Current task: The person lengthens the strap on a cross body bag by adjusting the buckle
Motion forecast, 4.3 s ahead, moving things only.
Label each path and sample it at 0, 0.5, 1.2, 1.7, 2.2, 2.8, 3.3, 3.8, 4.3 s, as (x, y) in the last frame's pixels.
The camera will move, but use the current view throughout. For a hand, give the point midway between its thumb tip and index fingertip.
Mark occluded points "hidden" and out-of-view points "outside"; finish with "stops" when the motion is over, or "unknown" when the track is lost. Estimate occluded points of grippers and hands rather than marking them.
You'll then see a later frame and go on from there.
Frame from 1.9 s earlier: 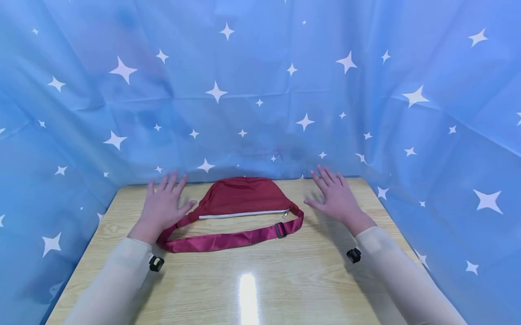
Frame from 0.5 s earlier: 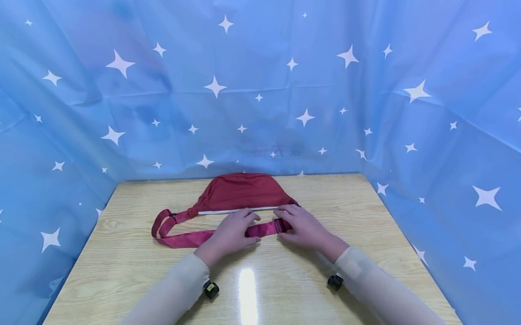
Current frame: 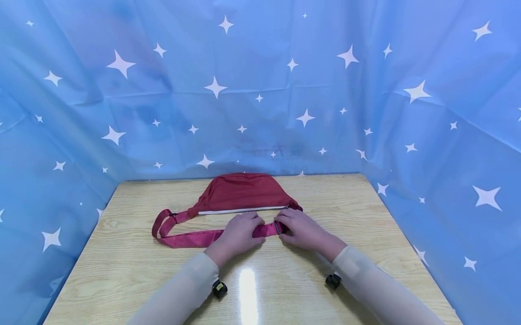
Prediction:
left hand: (271, 233) (271, 231) (272, 222) (273, 218) (274, 217) (277, 217) (276, 216) (267, 219) (270, 218)

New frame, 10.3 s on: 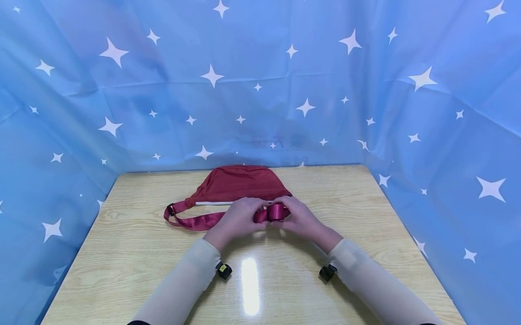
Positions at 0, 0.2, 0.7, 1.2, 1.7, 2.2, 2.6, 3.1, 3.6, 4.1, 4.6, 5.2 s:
right hand: (277, 216) (278, 214) (279, 210) (268, 213) (279, 205) (277, 203) (264, 208) (269, 209) (272, 206) (275, 205) (272, 210) (272, 210)

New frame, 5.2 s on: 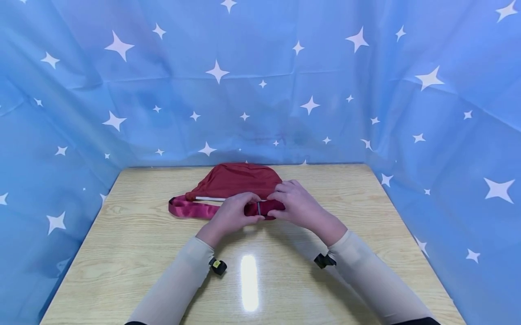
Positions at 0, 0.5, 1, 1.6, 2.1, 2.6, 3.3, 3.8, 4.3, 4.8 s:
left hand: (268, 210) (266, 211) (264, 211) (264, 211) (264, 212) (264, 211) (263, 213) stops
right hand: (275, 208) (275, 204) (275, 198) (272, 202) (290, 191) (290, 203) (287, 208) (297, 205) (298, 206) (285, 210)

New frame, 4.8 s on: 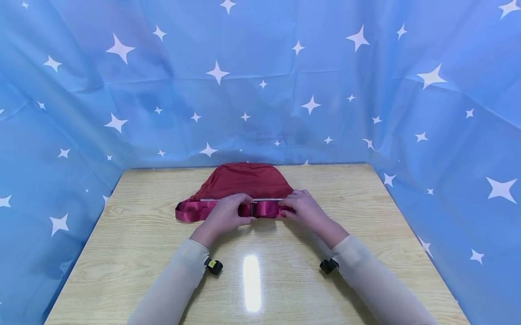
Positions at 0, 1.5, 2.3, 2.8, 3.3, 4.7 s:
right hand: (286, 210) (308, 207) (273, 206) stops

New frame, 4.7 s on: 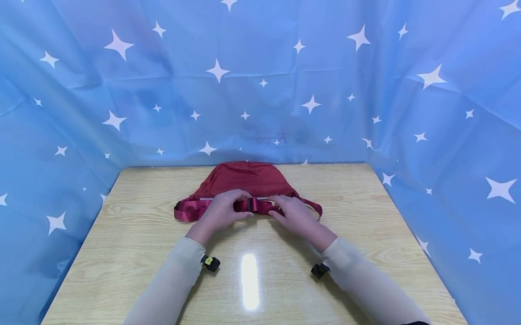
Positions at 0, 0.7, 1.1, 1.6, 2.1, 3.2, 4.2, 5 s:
right hand: (274, 206) (273, 205) (282, 203) (281, 205) (262, 207) (266, 210) stops

